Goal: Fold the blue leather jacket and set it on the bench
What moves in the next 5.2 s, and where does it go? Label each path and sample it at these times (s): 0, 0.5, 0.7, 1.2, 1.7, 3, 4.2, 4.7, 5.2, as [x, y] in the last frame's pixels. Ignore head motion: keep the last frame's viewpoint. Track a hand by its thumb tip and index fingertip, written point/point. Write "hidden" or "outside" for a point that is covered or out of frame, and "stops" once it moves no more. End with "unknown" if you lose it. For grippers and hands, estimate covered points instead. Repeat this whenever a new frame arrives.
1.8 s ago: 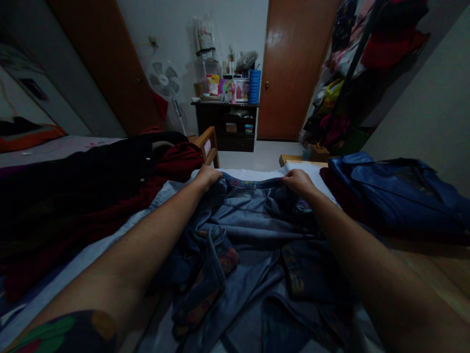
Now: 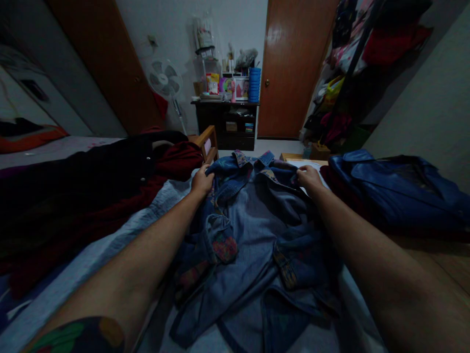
floral blue denim shirt: [253, 240] [251, 246] [248, 246] [250, 249] [250, 256] [240, 257] [233, 259] [229, 274] [239, 275]
left hand: [214, 175]/[212, 166] [204, 227]/[211, 216] [199, 284]/[210, 247] [179, 290]/[188, 247] [122, 259]/[129, 231] [145, 335]/[157, 307] [78, 348]/[78, 333] outside/[78, 330] [220, 349]/[237, 311]
right hand: [297, 175]/[296, 171] [271, 217]/[267, 210] [236, 257]/[233, 250] [251, 276]/[255, 241] [263, 298]/[266, 262] [265, 298]/[269, 273] outside/[245, 330] outside [296, 342]/[292, 339]

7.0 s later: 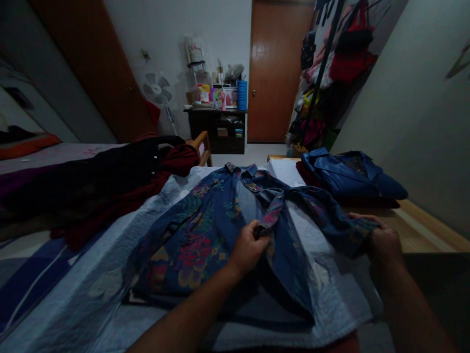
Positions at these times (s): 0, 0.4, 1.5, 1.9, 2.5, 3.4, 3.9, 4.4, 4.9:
floral blue denim shirt: [236, 233] [237, 231] [240, 228] [241, 226] [242, 225] [241, 224] [239, 221] [237, 216] [240, 223]
left hand: [270, 239]/[272, 234] [243, 291]/[236, 289] [243, 225]/[249, 213] [244, 204]/[248, 204] [243, 209]/[247, 207] [240, 200]/[243, 199] [229, 196]/[232, 193] [231, 198]/[232, 197] [236, 208]/[238, 198]
right hand: [357, 227]/[351, 216] [333, 226]/[322, 213] [292, 173]/[291, 175] [258, 182]/[256, 177] [246, 191]/[246, 187] [244, 180]/[243, 169] [238, 180]/[242, 169] unknown

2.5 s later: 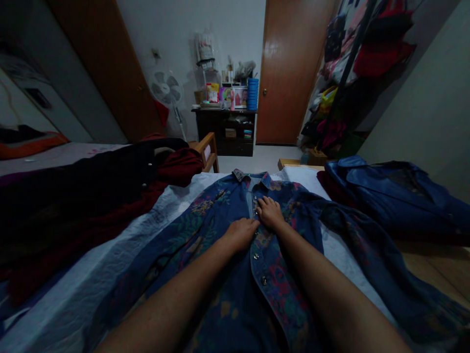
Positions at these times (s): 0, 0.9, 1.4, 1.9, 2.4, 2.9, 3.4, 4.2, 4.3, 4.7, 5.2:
floral blue denim shirt: [251, 253] [250, 250] [248, 247] [246, 247] [249, 249] [247, 253] [242, 262] [244, 265] [244, 264] [244, 275] [243, 270]
left hand: [254, 234]/[258, 230] [250, 220]/[254, 217] [237, 217]/[240, 212] [239, 220]/[240, 218] [245, 232]/[248, 218] [239, 298]/[240, 257] [216, 329]/[232, 322] outside outside [197, 319]/[208, 300] [215, 346]/outside
right hand: [257, 207]/[257, 201] [254, 192]/[254, 179] [247, 191]/[252, 178] unknown

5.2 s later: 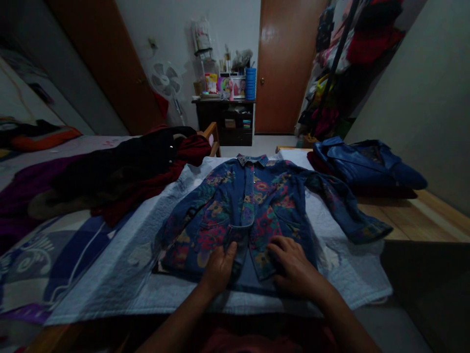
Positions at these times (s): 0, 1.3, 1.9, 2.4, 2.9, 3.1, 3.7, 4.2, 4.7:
left hand: [234, 243]/[238, 254] [243, 240]/[249, 235] [247, 284]/[260, 267] [215, 189]/[209, 181] [214, 182]/[211, 177] [200, 171]/[199, 169] [208, 183]/[208, 171] [208, 252]/[213, 247] [191, 260]/[207, 247]
right hand: [281, 276]/[266, 248] [300, 270]/[284, 254] [330, 272]/[323, 275] [305, 193]/[305, 185] [297, 177]/[300, 167] [297, 171]/[298, 160] [293, 182]/[297, 170] [281, 222]/[279, 223] [276, 252]/[269, 246]

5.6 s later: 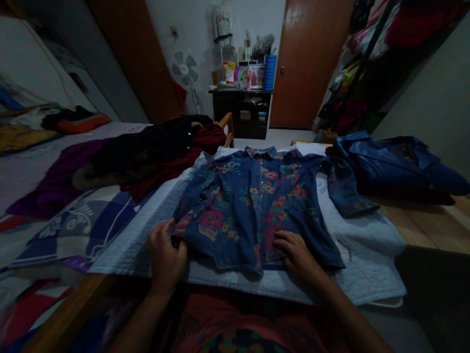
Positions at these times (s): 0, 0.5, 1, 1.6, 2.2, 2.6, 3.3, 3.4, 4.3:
left hand: [182, 238]/[179, 221] [200, 238]/[211, 234] [255, 263]/[267, 246] [255, 228]/[254, 225] [253, 221]/[251, 221] [254, 216]/[251, 217] [255, 214]/[256, 217] [256, 212]/[257, 216] [259, 210]/[260, 210]
right hand: [289, 257]/[273, 245] [289, 256]/[281, 259] [324, 259]/[304, 244] [340, 260]/[332, 263] [284, 231]/[281, 234] [261, 215]/[257, 216] [261, 213]/[259, 215] stops

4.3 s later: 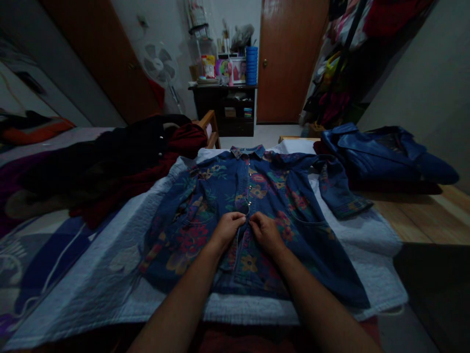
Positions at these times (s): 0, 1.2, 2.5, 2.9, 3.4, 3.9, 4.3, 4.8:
left hand: [247, 220]/[248, 219] [249, 224]/[247, 221] [249, 224]/[247, 225] [246, 224]/[245, 226] [248, 198]/[247, 200] [242, 204]/[242, 206] [244, 198]/[243, 201] [246, 199]/[244, 200]
right hand: [252, 222]/[250, 224] [252, 223]/[250, 222] [252, 222]/[252, 211] [253, 225]/[251, 217] [257, 216]/[255, 217] [252, 202]/[247, 202] [251, 204]/[250, 205] [250, 200]/[251, 200]

